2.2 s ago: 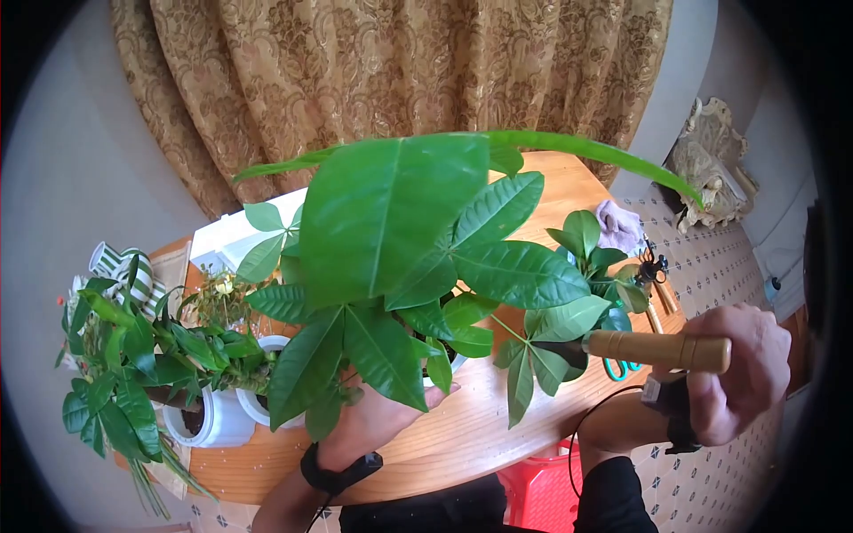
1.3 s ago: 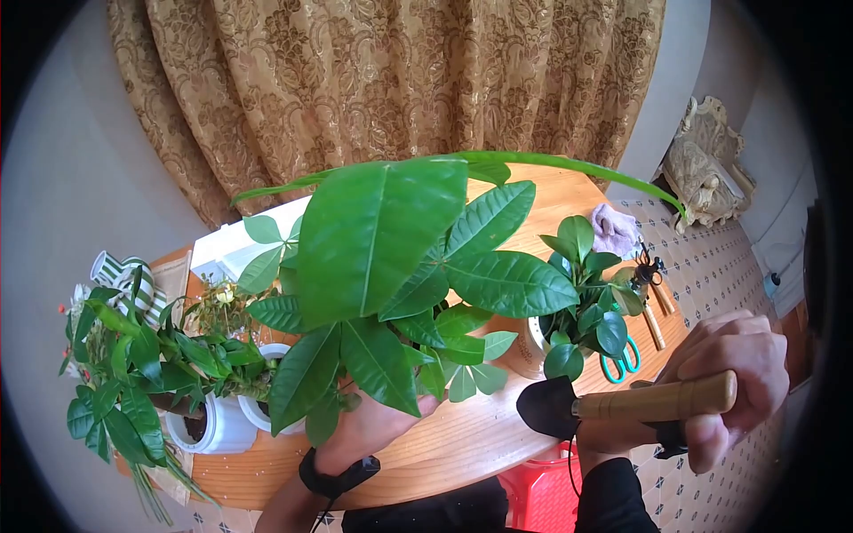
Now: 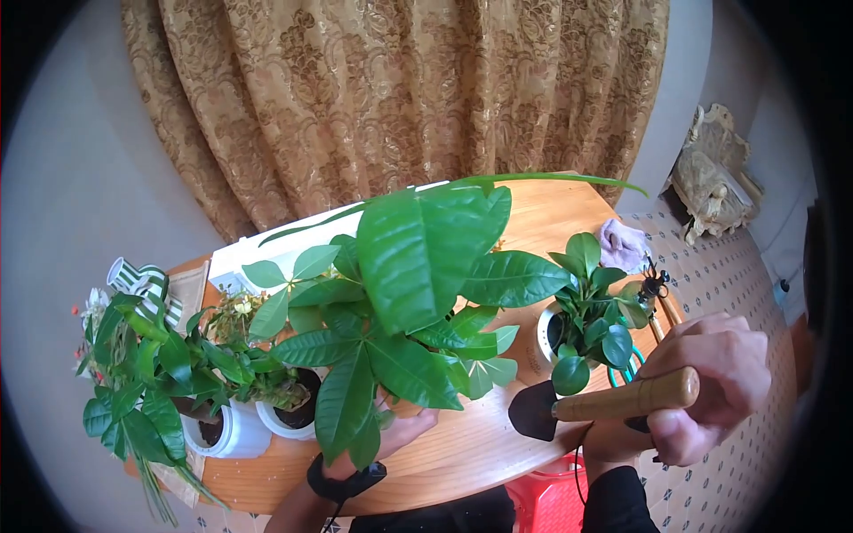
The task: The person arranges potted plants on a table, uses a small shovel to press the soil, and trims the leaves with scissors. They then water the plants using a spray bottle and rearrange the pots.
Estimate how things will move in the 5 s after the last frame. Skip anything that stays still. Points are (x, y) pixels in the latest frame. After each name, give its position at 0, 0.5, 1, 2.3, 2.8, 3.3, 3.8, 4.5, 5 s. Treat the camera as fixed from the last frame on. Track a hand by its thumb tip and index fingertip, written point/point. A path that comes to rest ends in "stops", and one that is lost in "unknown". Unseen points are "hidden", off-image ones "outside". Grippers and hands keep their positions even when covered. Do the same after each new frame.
small shovel with wooden handle: (600, 404) (600, 296) (634, 284) (671, 286) (678, 292) (681, 293) (679, 294) (669, 297) (672, 288)
left hand: (416, 400)/(423, 379) (444, 412)/(422, 378) (430, 464)/(409, 439) (509, 445)/(519, 400) (544, 444)/(573, 368) (514, 426)/(352, 297) (513, 487)/(348, 340) (534, 486)/(544, 394) (457, 496)/(451, 452)
right hand: (629, 431)/(660, 358) (669, 289)/(656, 254) (695, 268)/(678, 245) (702, 293)/(685, 268) (708, 292)/(690, 277) (708, 287)/(691, 280) (704, 294)/(689, 280) (699, 289)/(684, 278) (726, 272)/(705, 249)

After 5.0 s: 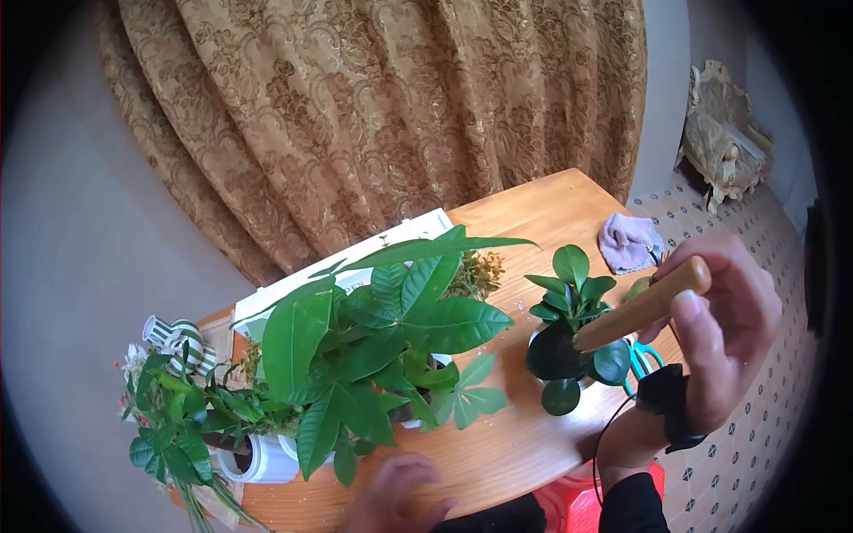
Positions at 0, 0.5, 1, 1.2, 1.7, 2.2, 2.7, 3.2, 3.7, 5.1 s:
money tree plant in white pot: (376, 357) (381, 358) (385, 359) (391, 348) (396, 345) stops
small shovel with wooden handle: (617, 322) (597, 376) (566, 397) (553, 402) (496, 381) (459, 348) (462, 344) (463, 341) (478, 345) (567, 358)
left hand: (449, 513)/(439, 474) (432, 453)/(395, 415) (437, 418)/(428, 408) (438, 406)/(433, 391) (452, 408)/(434, 380) (441, 404)/(431, 379) (443, 409)/(435, 385) (445, 408)/(434, 388) (445, 411)/(433, 389) (445, 406)/(440, 379)
right hand: (682, 302)/(669, 264) (668, 352)/(664, 312) (614, 391)/(629, 341) (594, 401)/(619, 346) (531, 396)/(554, 342) (488, 350)/(493, 326) (478, 360)/(488, 346) (478, 357)/(490, 342) (505, 363)/(519, 323) (599, 330)/(618, 296)

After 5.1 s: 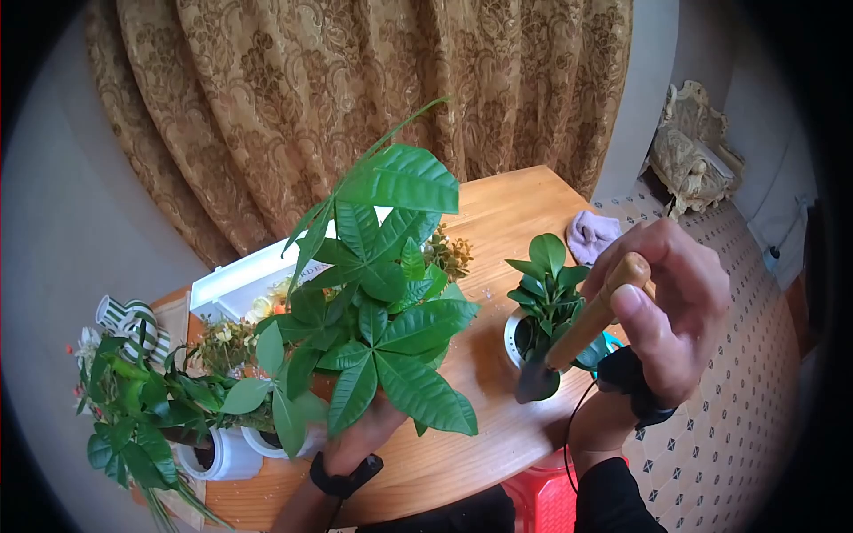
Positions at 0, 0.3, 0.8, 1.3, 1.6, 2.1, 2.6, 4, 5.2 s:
money tree plant in white pot: (373, 333) (377, 324) (381, 329) (383, 327) (389, 324) (389, 323) (387, 327) (390, 325) (397, 320)
small shovel with wooden handle: (580, 333) (575, 327) (519, 413) (487, 408) (490, 405) (466, 363) hidden hidden (475, 283)
left hand: (419, 394)/(412, 365) (424, 389)/(416, 366) (430, 402)/(418, 375) (440, 403)/(425, 366) (438, 405)/(428, 367) (438, 402)/(431, 369) (443, 401)/(429, 365) (439, 404)/(430, 370) (434, 396)/(422, 365)
right hand: (620, 302)/(622, 275) (620, 248)/(605, 251) (505, 346)/(500, 354) (501, 342)/(485, 351) (500, 343)/(498, 346) (451, 372)/(469, 352) (418, 340)/(437, 323) (420, 353)/(437, 321) (445, 323)/(447, 291)

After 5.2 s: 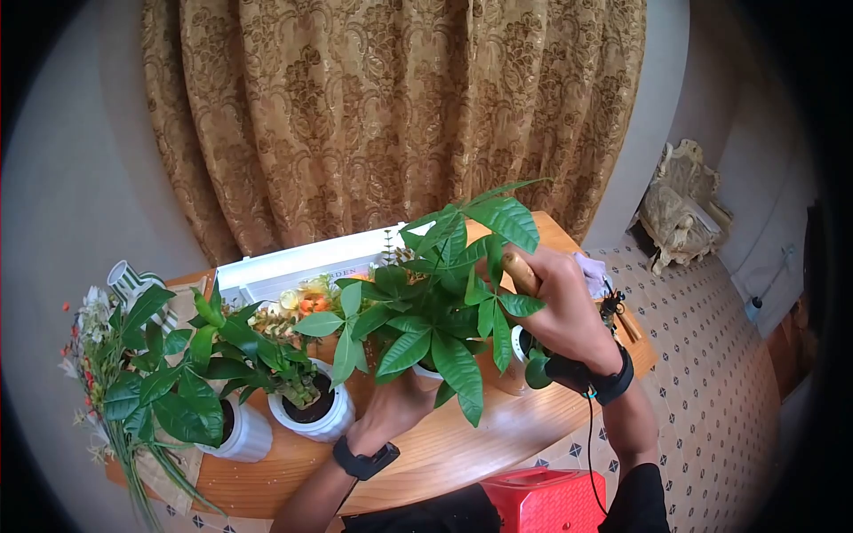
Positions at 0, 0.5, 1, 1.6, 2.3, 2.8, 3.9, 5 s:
money tree plant in white pot: (431, 314) (430, 314) (428, 317) (428, 317) (427, 316) (427, 318) (460, 316) (470, 308)
small shovel with wooden handle: (517, 272) (497, 278) (482, 258) (469, 262) (482, 239) (487, 256) (487, 247) (464, 196)
left hand: (459, 377)/(451, 351) (457, 376)/(449, 349) (456, 378)/(449, 353) (458, 378)/(451, 351) (454, 379)/(447, 348) (454, 381)/(446, 349) (435, 287)/(425, 258) (442, 279)/(423, 270)
right hand: (495, 298)/(498, 276) (474, 299)/(485, 285) (465, 270)/(463, 252) (455, 269)/(452, 255) (456, 259)/(449, 232) (453, 286)/(445, 248) (466, 263)/(461, 238) (451, 217)/(445, 217)

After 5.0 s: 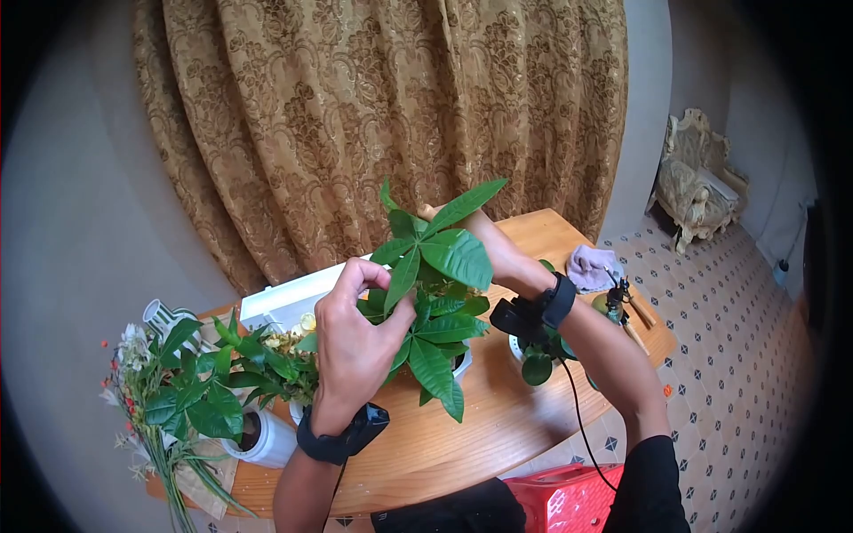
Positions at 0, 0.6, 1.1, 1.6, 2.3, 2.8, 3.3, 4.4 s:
money tree plant in white pot: (432, 314) (426, 315) (426, 315) (428, 318) (430, 318) (412, 321) stops
small shovel with wooden handle: (429, 215) (429, 224) (430, 232) hidden hidden hidden hidden hidden
left hand: (409, 292)/(390, 286) (407, 291)/(392, 293) (413, 297)/(394, 295) (410, 301)/(397, 295) (414, 302)/(410, 291) (409, 311)/(403, 299) (382, 312)/(336, 267) (378, 259)/(343, 210)
right hand: (418, 236)/(417, 236) (416, 230)/(421, 244) (416, 225)/(421, 246) (420, 266)/(427, 261) (409, 272)/(413, 256) (417, 280)/(404, 256) (403, 273)/(400, 261) (414, 268)/(417, 263)

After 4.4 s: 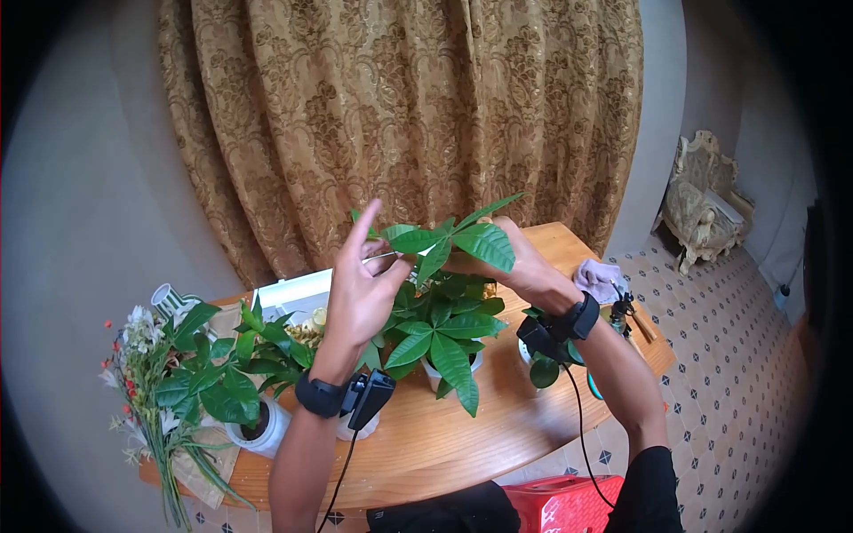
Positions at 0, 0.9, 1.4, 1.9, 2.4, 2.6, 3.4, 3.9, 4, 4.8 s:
small shovel with wooden handle: hidden hidden (524, 262) (518, 267) (488, 274) (485, 271) (477, 263) stops
left hand: (407, 256)/(374, 208) (390, 272)/(352, 226) (386, 257)/(351, 230) (401, 239)/(368, 204) (378, 218)/(372, 206) (370, 213)/(372, 204) (365, 214)/(382, 208) (376, 225)/(369, 224) (381, 229)/(368, 225) (391, 227)/(400, 219)
right hand: (443, 266)/(444, 262) (449, 262)/(451, 255) (472, 272)/(476, 266) (469, 288)/(469, 282) (444, 278)/(440, 280) (433, 281)/(434, 280) (438, 266)/(435, 270) (443, 266)/(446, 274) (443, 268)/(440, 271) (440, 264)/(439, 275)

